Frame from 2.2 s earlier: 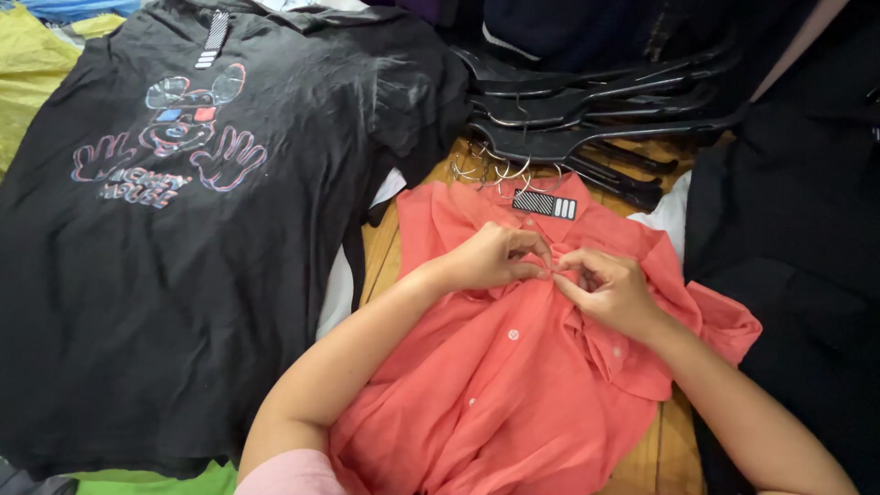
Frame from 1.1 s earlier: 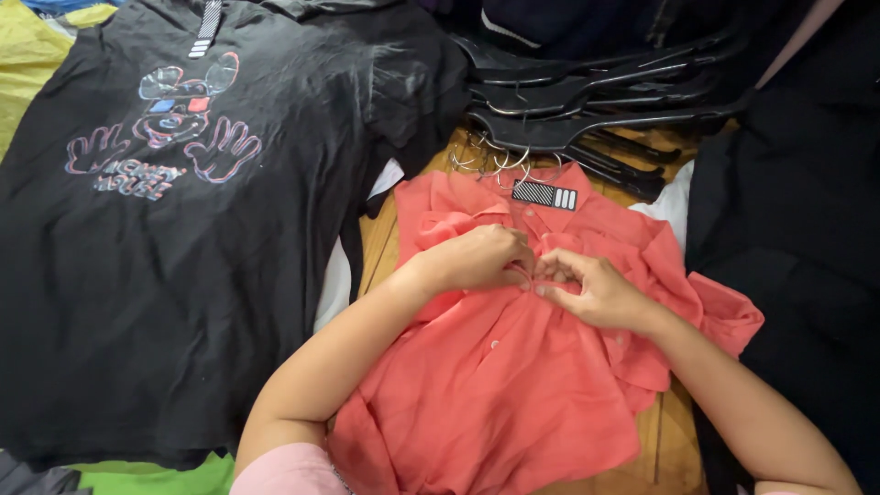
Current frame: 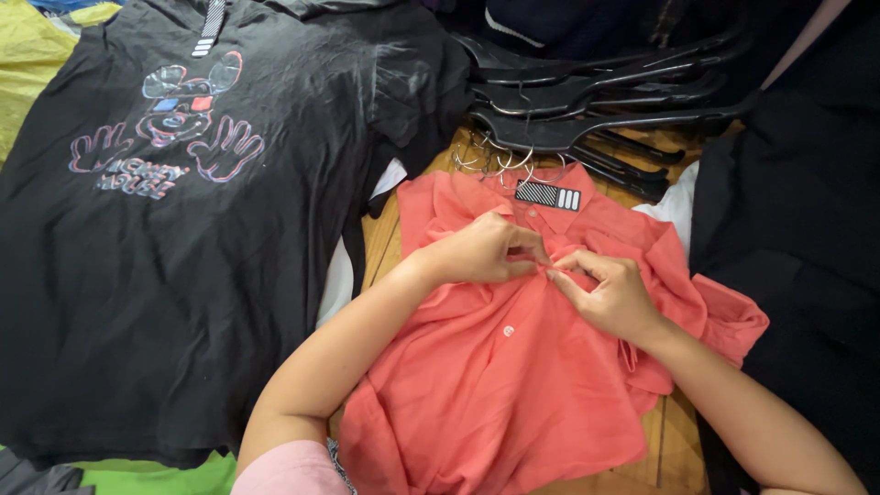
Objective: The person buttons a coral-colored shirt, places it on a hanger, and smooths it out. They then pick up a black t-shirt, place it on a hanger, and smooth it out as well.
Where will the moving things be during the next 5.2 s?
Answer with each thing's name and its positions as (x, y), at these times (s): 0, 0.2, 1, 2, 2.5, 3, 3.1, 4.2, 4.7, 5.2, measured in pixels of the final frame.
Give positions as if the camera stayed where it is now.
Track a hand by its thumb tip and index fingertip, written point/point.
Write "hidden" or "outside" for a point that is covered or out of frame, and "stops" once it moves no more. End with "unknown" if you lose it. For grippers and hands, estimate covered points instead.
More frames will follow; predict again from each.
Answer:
coral button-up shirt: (516, 337) (517, 336) (513, 334) (509, 339) (504, 338) (486, 327) (472, 341) (479, 338) (505, 350) (514, 336)
left hand: (533, 275)/(534, 269) (485, 271)/(487, 265) (358, 187)/(356, 191) (438, 220)/(417, 209) (452, 214)/(433, 201) (449, 189)/(445, 184) (448, 178)/(445, 176) (412, 152)/(420, 149) (433, 218)/(422, 212) (475, 224)/(471, 218)
right hand: (551, 275)/(550, 271) (559, 272)/(557, 267) (686, 262)/(666, 260) (681, 243)/(694, 218) (544, 345)/(533, 305) unknown

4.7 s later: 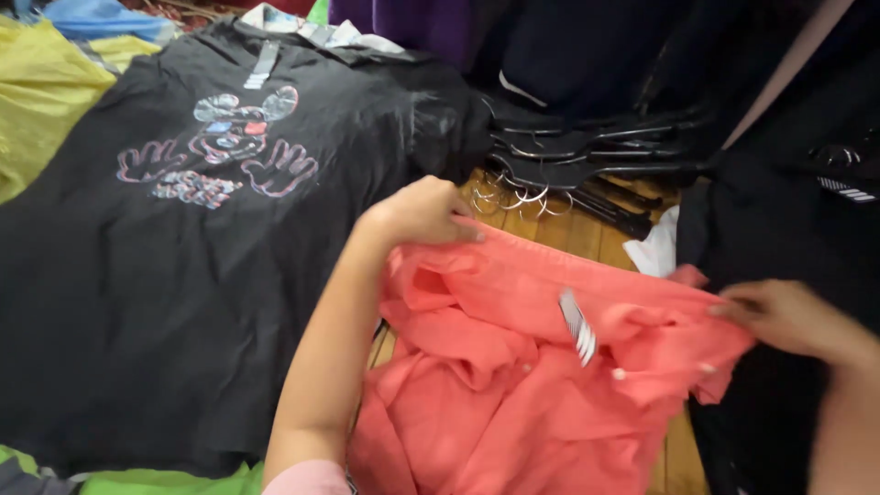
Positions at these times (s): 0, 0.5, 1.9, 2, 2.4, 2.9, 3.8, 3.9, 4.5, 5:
coral button-up shirt: (529, 364) (528, 357) (535, 361) (536, 361) (536, 356) (546, 359) (549, 351) (549, 351) (552, 362) (535, 350)
black plastic hanger: (553, 173) (545, 173) (755, 118) (759, 151) (737, 227) (742, 259) (649, 245) (648, 242) (640, 259) (595, 217)
left hand: (479, 238)/(466, 234) (494, 253)/(487, 249) (490, 253)/(485, 238) (492, 246)/(478, 242) (495, 201)/(489, 210) (503, 202)/(503, 224) (585, 251)/(592, 243) (563, 227)/(571, 226) (594, 261)/(605, 223) (546, 208)/(507, 205)
right hand: (719, 312)/(716, 317) (570, 166)/(564, 156) (761, 147)/(786, 129) (765, 172)/(785, 166) (728, 239)/(739, 235) (735, 270)/(745, 265) (641, 258)/(657, 263) (643, 257)/(656, 262) (630, 275)/(643, 256) (654, 258)/(646, 242)

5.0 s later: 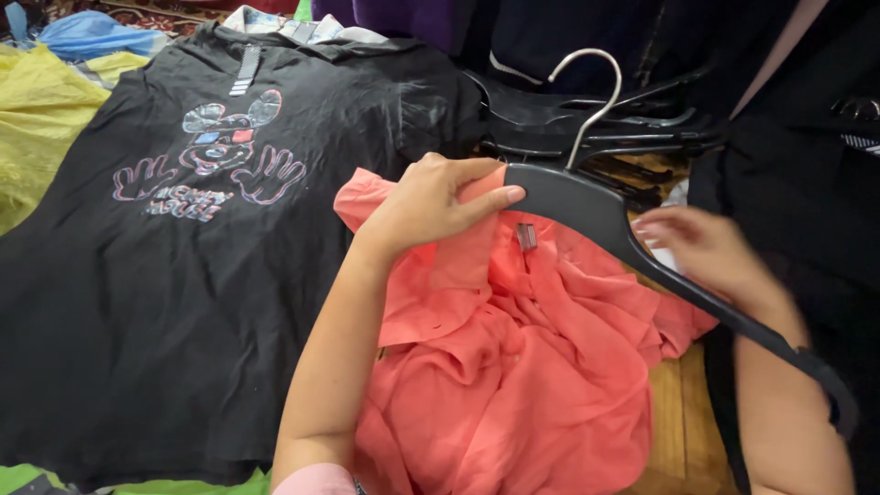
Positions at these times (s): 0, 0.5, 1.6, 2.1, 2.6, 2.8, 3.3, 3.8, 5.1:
coral button-up shirt: (516, 344) (510, 342) (524, 323) (511, 324) (510, 323) (509, 316) (504, 304) (523, 308) (503, 311)
black plastic hanger: (567, 201) (556, 208) (560, 183) (540, 185) (556, 174) (536, 155) (508, 141) (532, 144) (508, 141)
left hand: (518, 194)/(479, 194) (513, 197)/(446, 200) (506, 178)/(477, 178) (492, 174)/(472, 153) (513, 169)/(472, 149) (496, 152)/(453, 139) (474, 139)/(430, 125) (503, 150)/(459, 150) (463, 137)/(419, 140)
right hand: (649, 234)/(640, 218) (587, 264)/(581, 248) (756, 190)/(782, 174) (764, 213)/(736, 203) (751, 253)/(762, 221) (793, 219)/(766, 189) (781, 184)/(778, 180) outside/(840, 244) (750, 242)/(737, 243)

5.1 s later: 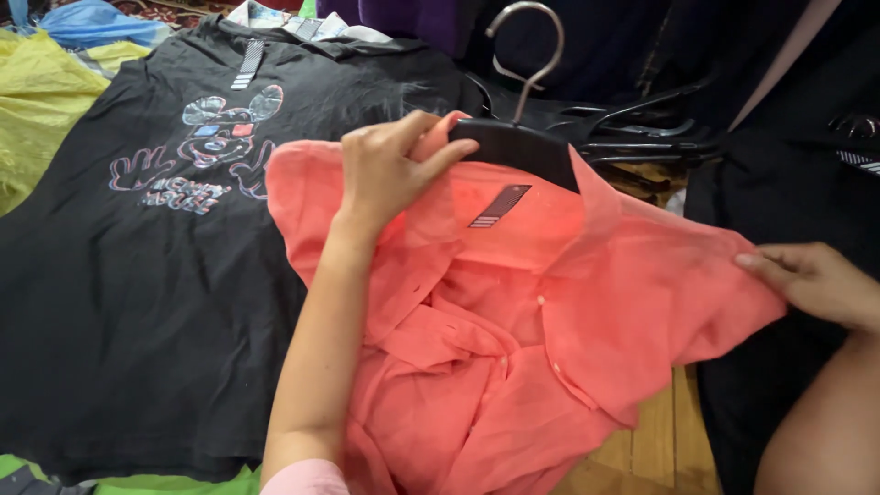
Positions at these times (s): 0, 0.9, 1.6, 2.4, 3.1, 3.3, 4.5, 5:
coral button-up shirt: (502, 316) (563, 315) (559, 293) (556, 307) (551, 303) (549, 305) (551, 312) (554, 313)
black plastic hanger: (516, 147) (701, 114) (626, 97) (600, 122) stops
left hand: (471, 142)/(426, 143) (426, 136)/(422, 119) (452, 82)/(451, 78) (499, 223)/(506, 215) (516, 262)/(519, 256) (535, 266)/(535, 259) (554, 275)/(556, 268) (562, 276)/(555, 257)
right hand: (749, 256)/(735, 257) (805, 214)/(818, 226) (765, 190)/(773, 172) (637, 279)/(631, 269) (587, 285)/(578, 279) (572, 281)/(565, 275) (564, 287)/(557, 272) (563, 286)/(562, 276)

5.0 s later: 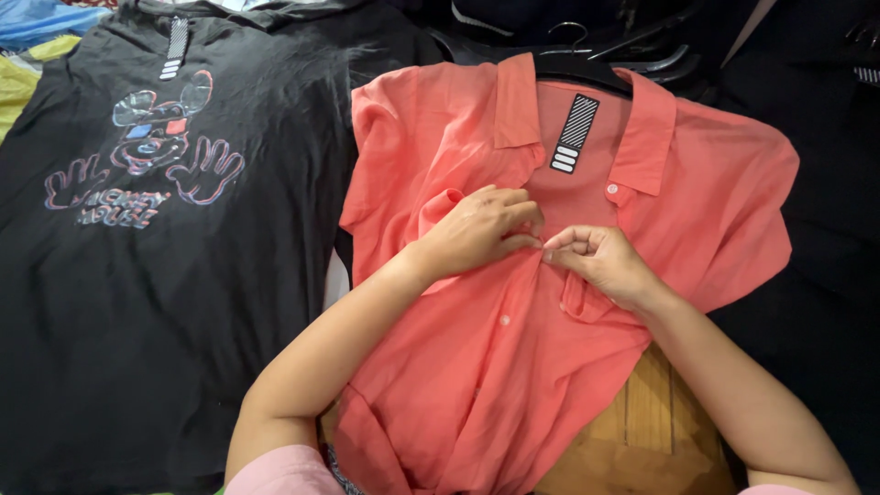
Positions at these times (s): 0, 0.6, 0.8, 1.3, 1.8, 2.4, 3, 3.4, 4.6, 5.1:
left hand: (539, 250)/(529, 231) (539, 250)/(530, 235) (539, 246)/(524, 234) (536, 241)/(539, 239) (544, 250)/(546, 239) (533, 252)/(533, 248) (534, 255)/(532, 251) (538, 257)/(534, 253) (523, 232)/(531, 221) (477, 210)/(485, 208)
right hand: (547, 256)/(546, 245) (549, 255)/(543, 245) (546, 254)/(539, 242) (551, 247)/(543, 235) (553, 250)/(543, 239) (549, 256)/(541, 245) (550, 252)/(544, 242) (554, 245)/(550, 241) (559, 248)/(555, 234) (577, 285)/(567, 273)

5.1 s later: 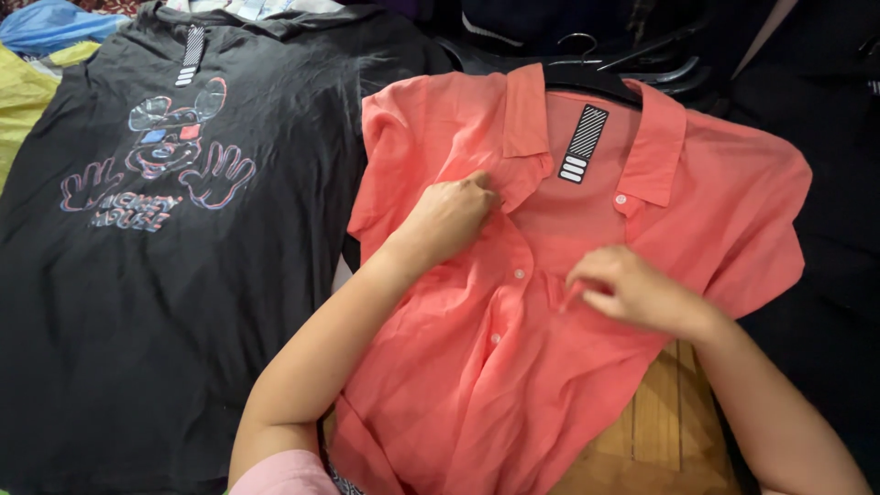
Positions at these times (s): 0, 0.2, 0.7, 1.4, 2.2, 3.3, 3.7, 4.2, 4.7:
left hand: (484, 219)/(491, 217) (510, 203)/(520, 199) (549, 228)/(559, 228) (563, 247)/(568, 247) (567, 247)/(565, 238) (534, 272)/(582, 236) (523, 273)/(479, 283) (484, 281)/(471, 267) (469, 259)/(463, 260)
right hand: (582, 296)/(572, 284) (592, 233)/(585, 222) (577, 260)/(572, 250) (573, 260)/(575, 245) (578, 251)/(574, 238) (564, 297)/(559, 287) (605, 265)/(599, 257) (560, 295)/(559, 276) (552, 294)/(556, 292)

